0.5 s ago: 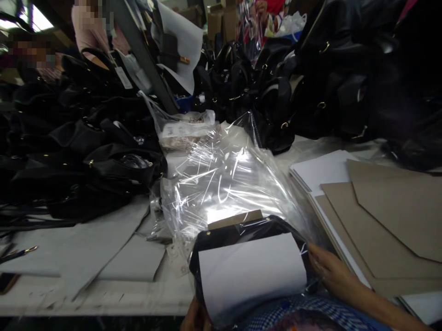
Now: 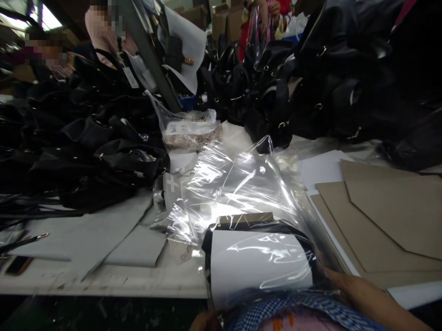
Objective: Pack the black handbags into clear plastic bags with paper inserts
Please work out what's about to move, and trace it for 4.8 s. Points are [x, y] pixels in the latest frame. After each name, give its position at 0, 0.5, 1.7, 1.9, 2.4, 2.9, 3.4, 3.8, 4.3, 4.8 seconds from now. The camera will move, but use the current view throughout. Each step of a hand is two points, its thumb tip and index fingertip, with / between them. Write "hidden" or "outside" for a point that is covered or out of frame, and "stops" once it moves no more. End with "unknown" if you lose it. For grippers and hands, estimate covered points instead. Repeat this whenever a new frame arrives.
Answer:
black handbag wrapped with white paper: [260, 262] [249, 256] [244, 254] [241, 251] [233, 233] [240, 232] [237, 222] [244, 253] [246, 254] [250, 277]
clear plastic bag: [252, 234] [250, 235] [258, 246] [258, 244] [251, 234] [249, 233] [243, 237] [246, 250] [249, 262] [250, 286]
right hand: [323, 285]/[301, 264] [312, 267]/[303, 271] [294, 229]/[291, 226] [296, 239]/[289, 238] [289, 221]/[285, 219] [289, 275]/[281, 272] [299, 281]/[293, 281] [292, 298]/[284, 287] [306, 306]/[321, 316] outside

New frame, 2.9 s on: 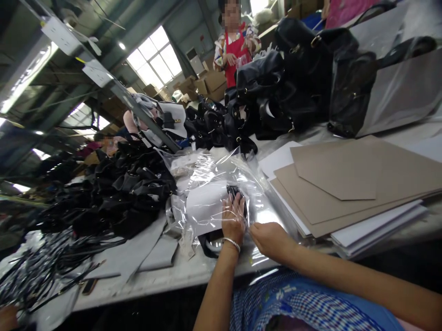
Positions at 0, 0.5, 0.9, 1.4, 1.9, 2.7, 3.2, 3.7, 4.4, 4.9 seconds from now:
black handbag wrapped with white paper: [215, 216] [213, 210] [218, 228] [219, 228] [214, 237] [206, 223] [214, 220] [219, 218] [195, 199] [192, 197]
clear plastic bag: [222, 216] [220, 221] [223, 228] [221, 234] [216, 242] [198, 237] [211, 230] [227, 226] [196, 198] [185, 185]
left hand: [237, 212]/[244, 197] [237, 210]/[242, 196] [235, 267]/[240, 254] [181, 284]/[168, 292] [172, 271]/[179, 262] [210, 293]/[213, 272] [213, 293]/[224, 280] [218, 283]/[205, 267] [148, 208]/[153, 201] [118, 169]/[128, 173]
right hand: [255, 240]/[253, 242] [261, 242]/[264, 246] [257, 255]/[258, 252] [263, 255]/[282, 265] [212, 297]/[200, 301] [207, 238]/[184, 237] [214, 245]/[197, 243] [270, 236]/[277, 229] [225, 153]/[227, 150] [207, 142]/[219, 144]

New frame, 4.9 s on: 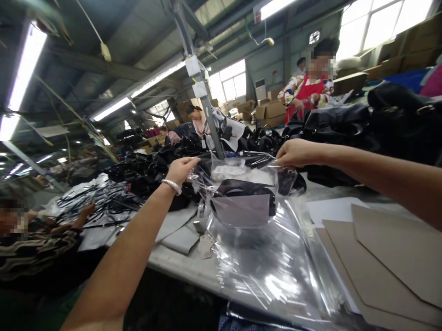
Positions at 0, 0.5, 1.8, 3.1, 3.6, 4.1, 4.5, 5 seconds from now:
black handbag wrapped with white paper: [242, 204] [257, 231] [259, 210] [248, 234] [247, 238] [242, 230] [247, 221] [247, 211]
clear plastic bag: [240, 191] [258, 216] [262, 202] [248, 222] [247, 227] [241, 220] [247, 212] [247, 205]
left hand: [202, 160]/[202, 164] [247, 193]/[248, 196] [246, 200]/[248, 199] [248, 194]/[249, 195] [248, 195]/[252, 195] [235, 204]/[234, 194] [232, 204]/[228, 205] [224, 174]/[225, 175]
right hand: [273, 165]/[281, 171] [281, 187]/[294, 192] unknown

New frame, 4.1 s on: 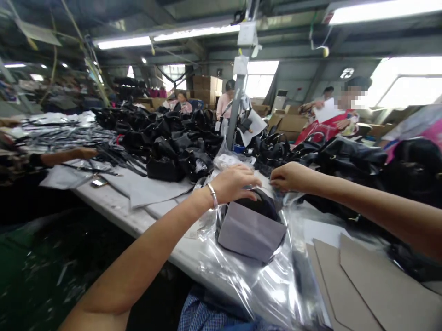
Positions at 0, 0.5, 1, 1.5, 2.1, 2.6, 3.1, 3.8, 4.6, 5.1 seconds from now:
black handbag wrapped with white paper: [251, 226] [260, 219] [264, 210] [260, 222] [276, 231] [276, 233] [270, 226] [267, 222] [275, 228] [276, 229]
clear plastic bag: [253, 216] [262, 210] [265, 204] [259, 210] [272, 214] [271, 216] [266, 211] [263, 211] [282, 224] [287, 218]
left hand: [259, 199]/[259, 189] [262, 197]/[254, 197] [261, 163]/[255, 166] [241, 177]/[238, 169] [249, 153]/[236, 156] [244, 173]/[240, 168] [232, 170]/[228, 165] [233, 176]/[229, 169] [365, 267]/[378, 260] unknown
right hand: [271, 186]/[274, 191] [272, 196]/[255, 194] [264, 186]/[255, 187] [299, 193]/[292, 192] [316, 188]/[320, 192] [332, 187]/[333, 190] [329, 190]/[329, 192] [312, 197]/[313, 192] unknown

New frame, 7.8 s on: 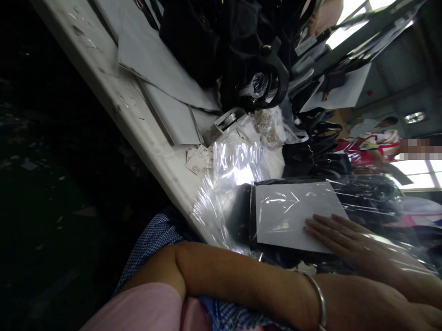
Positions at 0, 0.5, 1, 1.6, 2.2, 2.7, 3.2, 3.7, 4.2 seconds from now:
black handbag wrapped with white paper: hidden [286, 216] [290, 213] [299, 234] [311, 242] [322, 249] [320, 244] [383, 207] outside
clear plastic bag: hidden [320, 223] [323, 223] [302, 230] [311, 234] [321, 239] [328, 237] outside outside

